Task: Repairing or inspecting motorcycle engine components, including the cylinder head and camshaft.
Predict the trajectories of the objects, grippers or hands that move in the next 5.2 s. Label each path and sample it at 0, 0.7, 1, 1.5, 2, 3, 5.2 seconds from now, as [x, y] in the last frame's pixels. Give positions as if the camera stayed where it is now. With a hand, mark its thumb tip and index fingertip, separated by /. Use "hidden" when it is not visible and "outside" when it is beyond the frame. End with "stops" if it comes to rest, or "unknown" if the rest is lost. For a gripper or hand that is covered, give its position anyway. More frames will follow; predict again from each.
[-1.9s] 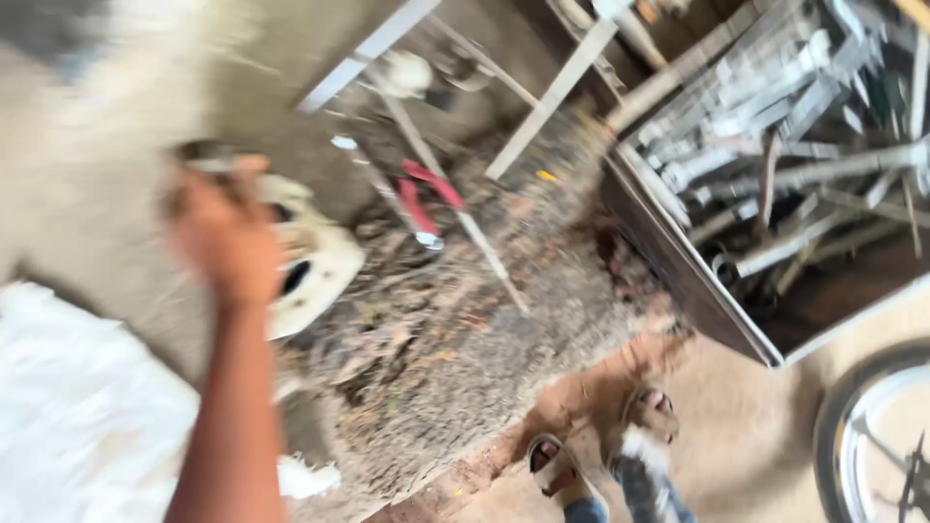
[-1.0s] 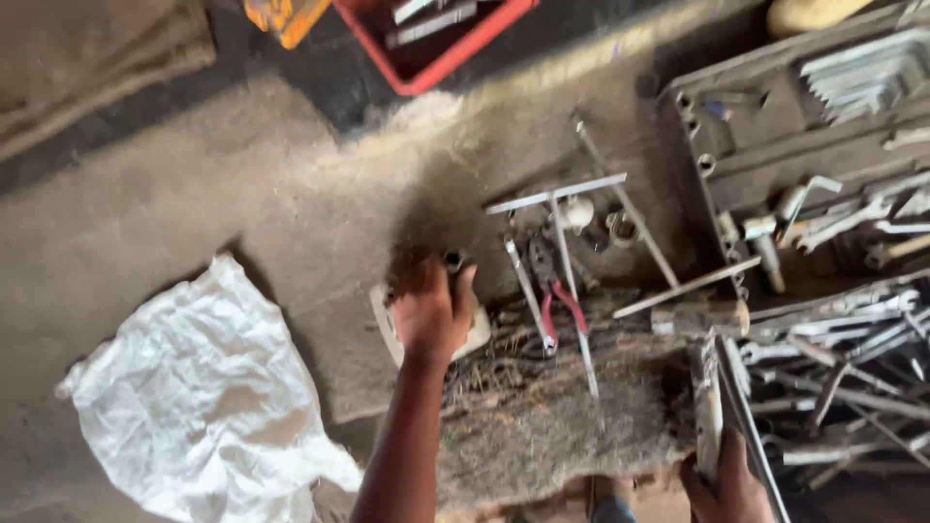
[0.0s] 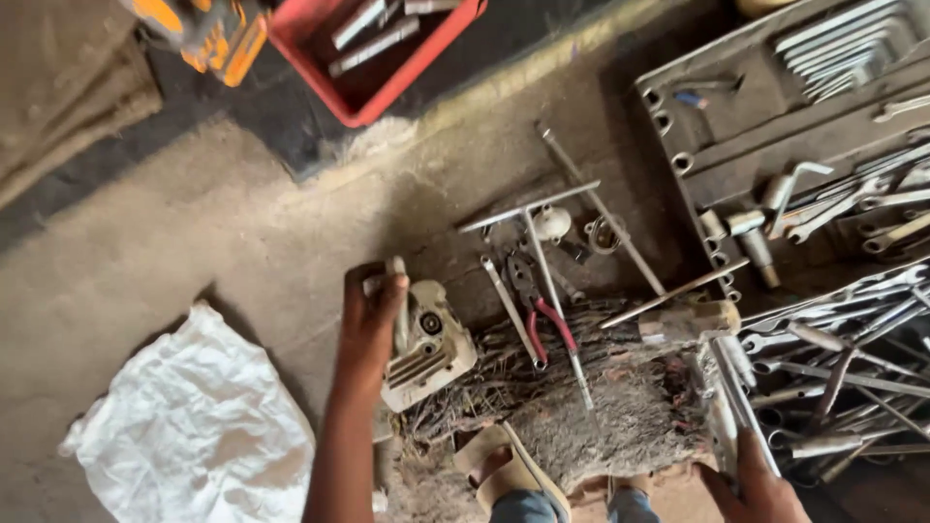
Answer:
steel-handled hammer: [700, 349] [698, 351] [693, 351] [697, 355] [688, 355] [509, 284] [413, 312]
tubular socket spanner: [398, 302] [407, 294] [421, 299] [418, 307] [406, 291] [420, 279] [443, 260]
left hand: [399, 276]/[398, 268] [431, 305]/[415, 285] [435, 306]/[425, 283] [440, 309]/[420, 287] [412, 280]/[383, 270] [418, 268]/[401, 267] [512, 246]/[463, 184]
right hand: [703, 471]/[749, 421] [716, 470]/[761, 429] [713, 474]/[756, 429] [715, 477]/[750, 434] [698, 480]/[725, 434] [584, 398]/[594, 357] [745, 204]/[743, 183]

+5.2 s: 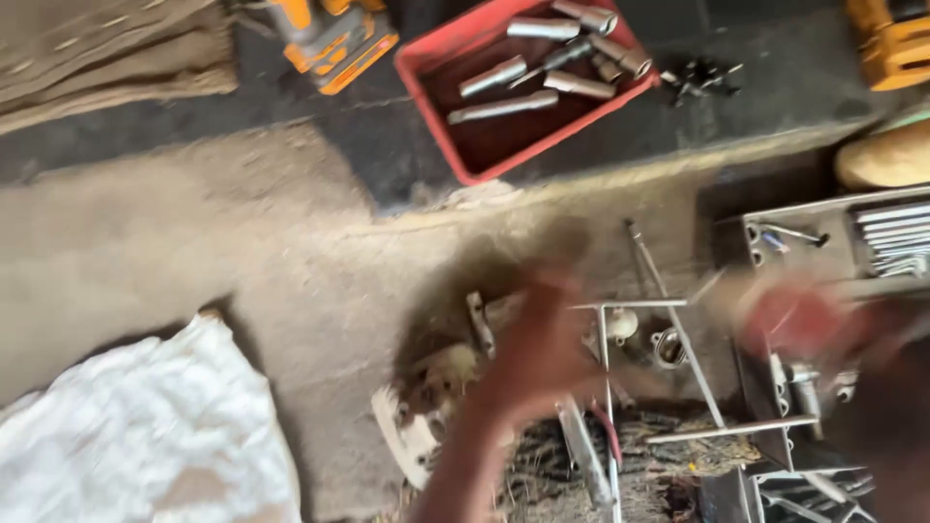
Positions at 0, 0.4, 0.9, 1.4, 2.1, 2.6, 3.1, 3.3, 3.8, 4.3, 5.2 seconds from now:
plastic sleeve of paper cups: [785, 317] [659, 483] [534, 494] [586, 409] [587, 516] outside outside outside [868, 369] hidden hidden
yellow paper cup: hidden hidden hidden hidden hidden outside [733, 521] outside outside outside [388, 510]
left hand: [618, 359]/[574, 278] outside/[620, 432] [529, 476]/[531, 435] outside/[606, 452] [571, 510]/[574, 426] [624, 519]/[622, 471] [608, 488]/[603, 449] [570, 454]/[579, 437] [878, 158]/[855, 216] [739, 494]/[722, 463] [425, 514]/[412, 480]
right hand: [872, 390]/[872, 369] [863, 408]/[890, 388] outside outside/[594, 453] outside outside [761, 513]/[761, 499] outside unknown

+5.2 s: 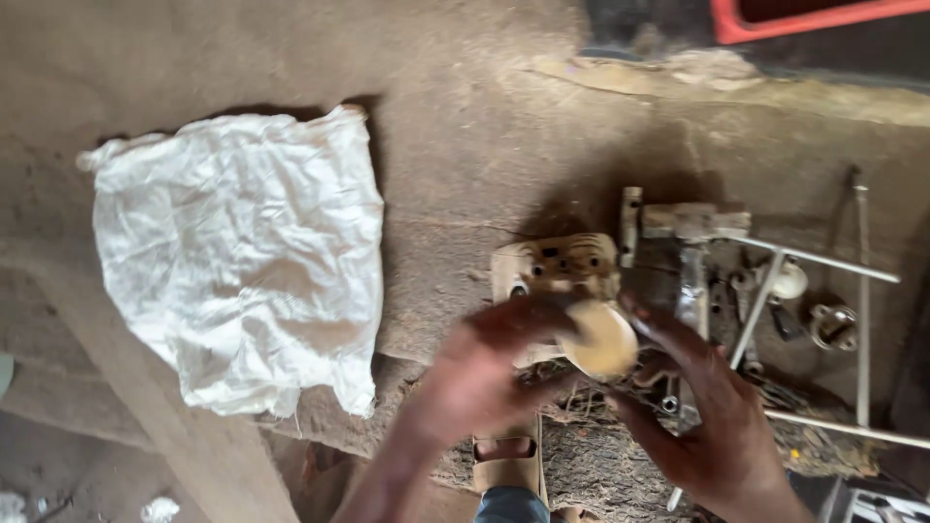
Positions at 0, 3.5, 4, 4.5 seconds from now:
steel-handled hammer: [695, 244] hidden hidden [853, 468]
tubular socket spanner: [629, 225] [616, 273] [634, 286] [637, 282]
yellow paper cup: [599, 338] [419, 256] stops
left hand: [573, 368]/[576, 331] [645, 299]/[651, 280] [647, 309]/[667, 272] [655, 313]/[669, 272]

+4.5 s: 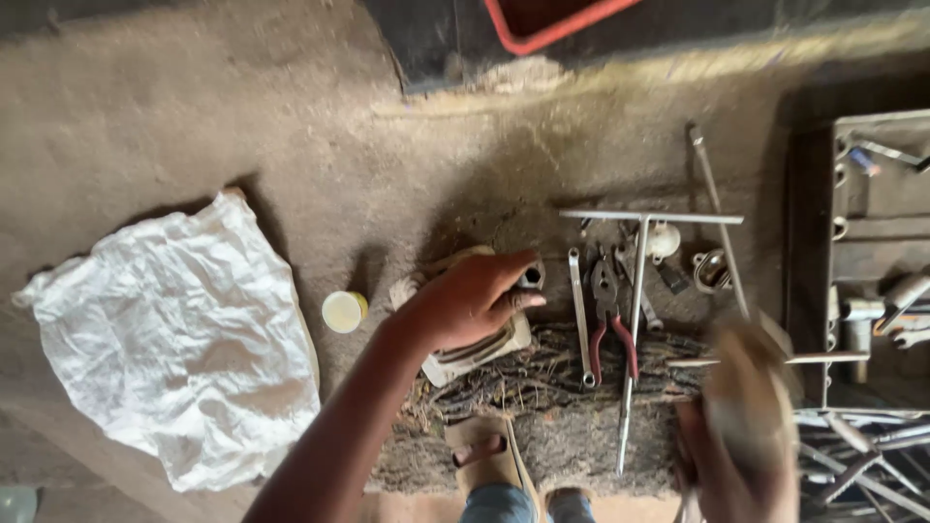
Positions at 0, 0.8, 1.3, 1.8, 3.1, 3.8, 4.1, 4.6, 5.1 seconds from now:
steel-handled hammer: [748, 392] [546, 274] [553, 274] [583, 269] [598, 285] [654, 346] [688, 345] [648, 321] [648, 321]
tubular socket spanner: [530, 276] [504, 296] [505, 294] [517, 277] [521, 280] [515, 278] [509, 279] [517, 276] [532, 276]
left hand: [537, 306]/[544, 263] [526, 301]/[543, 267] [527, 303]/[539, 266] [525, 300]/[539, 258] [532, 303]/[537, 250] [529, 305]/[523, 255] [530, 302]/[520, 261] [527, 303]/[523, 279] [522, 276]/[519, 282]
right hand: [685, 428]/[687, 419] [573, 311]/[594, 290] [574, 309]/[603, 287] [589, 315]/[616, 288] [606, 317]/[627, 288] [648, 387]/[666, 374] [682, 384]/[712, 372] [568, 307]/[578, 263] [548, 268]/[545, 243]

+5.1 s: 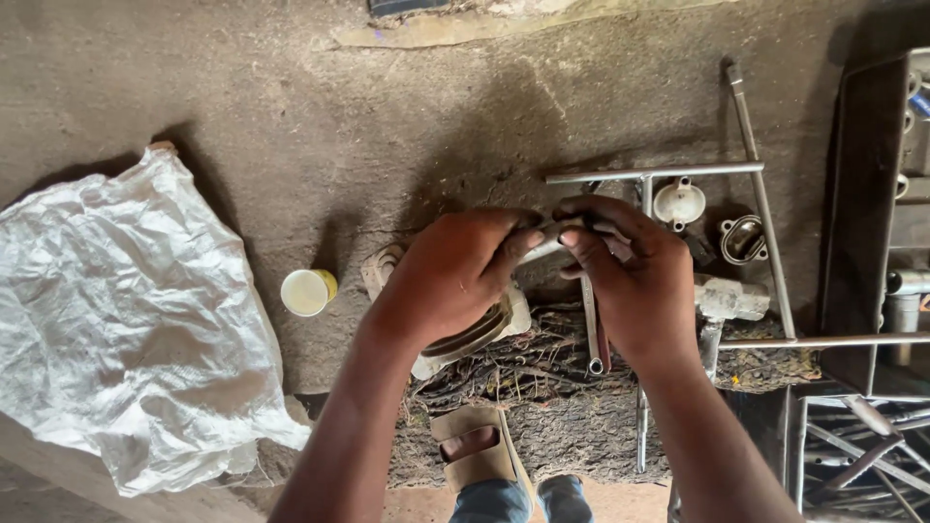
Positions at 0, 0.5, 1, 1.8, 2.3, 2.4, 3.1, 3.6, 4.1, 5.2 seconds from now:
steel-handled hammer: [721, 312] [721, 312] [721, 312] [721, 312] [721, 312] [711, 312] [532, 278] [537, 273] [584, 265] [602, 249]
tubular socket spanner: [549, 244] [587, 229] [548, 235] [524, 249] [533, 246] [530, 249] [477, 276] [477, 269] [510, 257] [510, 263]
left hand: [539, 245]/[533, 251] [529, 229]/[532, 229] [532, 255]/[546, 234] [526, 280]/[525, 261] [522, 275]/[527, 249] [523, 277]/[526, 249] [517, 279]/[523, 248] [512, 278]/[524, 249] [517, 270]/[525, 250] [513, 271]/[520, 243]
right hand: [569, 235]/[564, 205] [625, 226]/[621, 202] [555, 242]/[551, 210] [535, 259]/[534, 227] [682, 361]/[704, 339] [683, 355]/[722, 332] [620, 310]/[643, 256] [626, 309]/[642, 269] [631, 310]/[652, 267] [638, 315]/[681, 247]

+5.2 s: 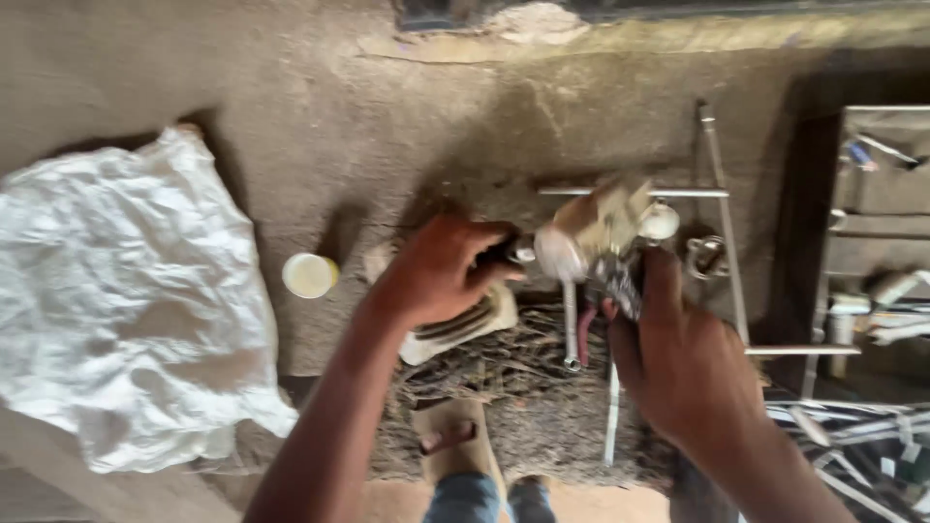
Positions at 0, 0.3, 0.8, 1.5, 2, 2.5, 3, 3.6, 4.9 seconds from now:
steel-handled hammer: [599, 240] [674, 231] [652, 233] [695, 332] [680, 294] stops
tubular socket spanner: [516, 251] [524, 241] [529, 245] [523, 227] [600, 360] [665, 318] [668, 304] stops
black valve spring: hidden hidden hidden hidden [481, 272] [481, 272] [481, 272] [485, 278] [517, 251]
left hand: [511, 268]/[519, 244] [510, 263]/[519, 243] [516, 268]/[525, 245] [532, 259]/[538, 228] [616, 393]/[600, 366] [467, 248]/[476, 241] [438, 250]/[454, 237] [440, 251]/[457, 243] [496, 265]/[499, 237]
right hand: [622, 311]/[661, 254] [629, 304]/[679, 249] [652, 331]/[691, 272] [684, 388]/[721, 356] [654, 366]/[679, 340] [680, 289]/[691, 265] [488, 279]/[486, 253] [499, 277]/[496, 274] [559, 254]/[539, 247]

